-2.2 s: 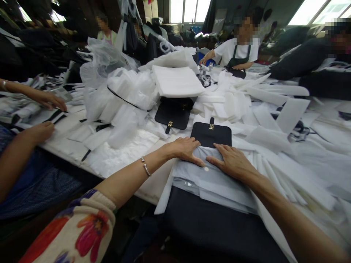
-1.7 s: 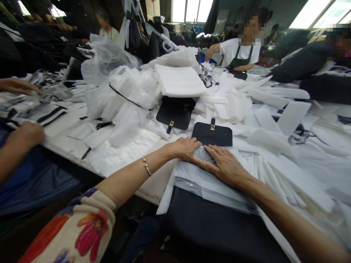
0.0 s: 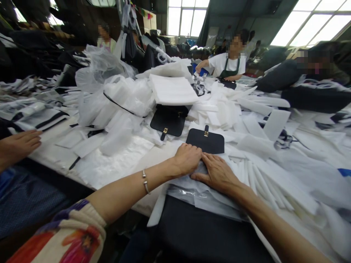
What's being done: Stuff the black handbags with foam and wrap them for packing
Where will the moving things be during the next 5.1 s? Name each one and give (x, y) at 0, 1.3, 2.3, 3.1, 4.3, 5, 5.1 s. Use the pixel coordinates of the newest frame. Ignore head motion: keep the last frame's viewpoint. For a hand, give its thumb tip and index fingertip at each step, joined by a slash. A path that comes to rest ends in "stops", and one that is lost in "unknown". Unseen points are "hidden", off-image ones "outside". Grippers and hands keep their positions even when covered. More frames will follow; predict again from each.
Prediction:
black handbag with gold buckle: (206, 208) (206, 208) (204, 203) (196, 211) (199, 218) (195, 231) (195, 232)
translucent white wrapping sheet: (206, 187) (207, 191) (209, 186) (209, 186) (205, 200) (209, 199) (208, 199)
left hand: (201, 157)/(199, 156) (203, 182)/(199, 154) (202, 183)/(198, 154) (201, 182)/(197, 156) (198, 225)/(197, 197) (210, 232)/(197, 195) (209, 232)/(197, 196)
right hand: (192, 175)/(198, 154) (207, 177)/(211, 155) (206, 128)/(209, 124) (205, 150)/(207, 149) (209, 178)/(203, 173) (205, 172)/(203, 169) (204, 174)/(202, 170)

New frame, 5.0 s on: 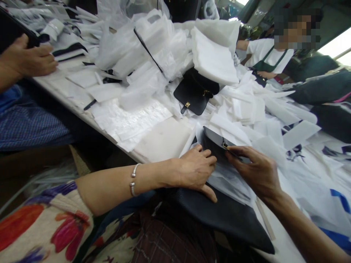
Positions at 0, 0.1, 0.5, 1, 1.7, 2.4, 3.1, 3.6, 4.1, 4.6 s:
black handbag with gold buckle: (222, 197) (222, 197) (220, 195) (216, 195) (214, 203) (214, 204) (215, 211) (216, 211) (214, 205) (215, 201)
translucent white wrapping sheet: (226, 177) (225, 176) (219, 181) (214, 182) (209, 187) (205, 185) (216, 192) (217, 190) (208, 187) (214, 186)
left hand: (223, 201)/(211, 171) (222, 201)/(211, 171) (218, 201)/(210, 172) (212, 202)/(207, 174) (199, 194)/(205, 178) (196, 193)/(198, 177) (198, 192)/(200, 176) (199, 193)/(200, 176) (197, 188)/(199, 174) (198, 189)/(199, 176)
right hand: (228, 154)/(226, 151) (227, 155)/(225, 151) (220, 162)/(217, 158) (221, 167)/(215, 163) (217, 174)/(212, 169) (213, 177)/(206, 171) (221, 173)/(213, 168) (225, 167)/(219, 163) (216, 174)/(208, 165) (217, 167)/(212, 162)

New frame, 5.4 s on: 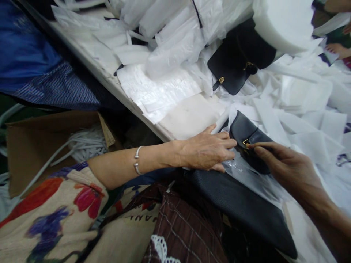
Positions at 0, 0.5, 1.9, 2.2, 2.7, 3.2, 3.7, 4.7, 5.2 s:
translucent white wrapping sheet: (246, 172) (246, 171) (239, 172) (244, 177) (248, 175) (260, 171) (257, 174) (255, 177) (253, 179)
left hand: (224, 169)/(227, 159) (221, 169)/(227, 158) (220, 168)/(227, 158) (220, 172)/(224, 161) (225, 173)/(230, 160) (240, 158)/(236, 145) (236, 166)/(235, 155) (234, 176)/(234, 156) (232, 174)/(233, 155)
right hand: (254, 150)/(250, 146) (253, 153)/(247, 148) (241, 156)/(236, 151) (247, 158)/(243, 152) (264, 147)/(253, 147) (263, 154)/(256, 145) (266, 153)/(259, 148) unknown

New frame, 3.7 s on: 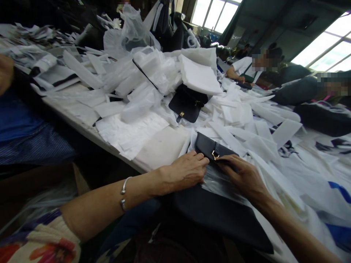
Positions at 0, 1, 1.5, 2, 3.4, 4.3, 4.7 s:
translucent white wrapping sheet: (219, 183) (219, 186) (220, 188) (220, 188) (211, 186) (206, 177) (211, 183)
left hand: (204, 180)/(201, 171) (205, 191)/(202, 172) (205, 190)/(202, 172) (204, 189)/(201, 174) (205, 190)/(199, 173) (196, 138)/(197, 135) (203, 159)/(202, 154)

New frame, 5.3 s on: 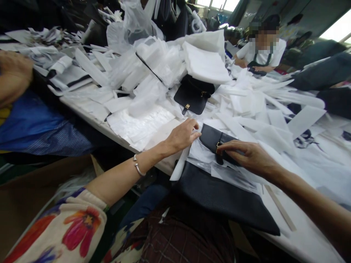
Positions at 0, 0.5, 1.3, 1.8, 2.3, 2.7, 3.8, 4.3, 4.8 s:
translucent white wrapping sheet: (219, 168) (222, 166) (223, 166) (223, 166) (223, 166) (223, 166) (227, 168) (220, 174) (218, 169)
left hand: (201, 133)/(199, 129) (205, 127)/(203, 127) (194, 146)/(199, 150) (213, 153)/(218, 133) (207, 152)/(207, 129) (185, 144)/(183, 134) (217, 185)/(211, 164) (214, 186)/(209, 167) (195, 213)/(211, 178)
right hand: (226, 149)/(218, 151) (231, 148)/(221, 149) (226, 157)/(217, 155) (227, 162)/(218, 154) (221, 149)/(216, 135) (220, 156)/(214, 140) (232, 146)/(227, 142) (218, 157)/(213, 153) (218, 154)/(216, 152)

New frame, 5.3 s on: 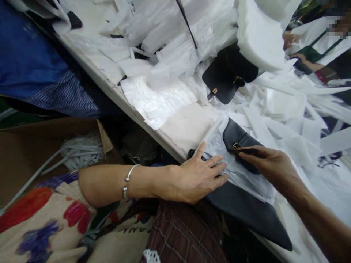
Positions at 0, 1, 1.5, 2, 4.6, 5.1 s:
black handbag with gold buckle: (241, 186) (242, 185) (245, 184) (243, 184) (229, 160) (222, 162)
left hand: (211, 187)/(230, 179) (206, 187)/(229, 178) (205, 194)/(231, 179) (239, 216)/(227, 173) (255, 151)/(251, 154) (244, 154)/(242, 155)
right hand: (239, 153)/(238, 149) (242, 159)/(236, 150) (265, 160)/(252, 153) (247, 152)/(243, 148) unknown

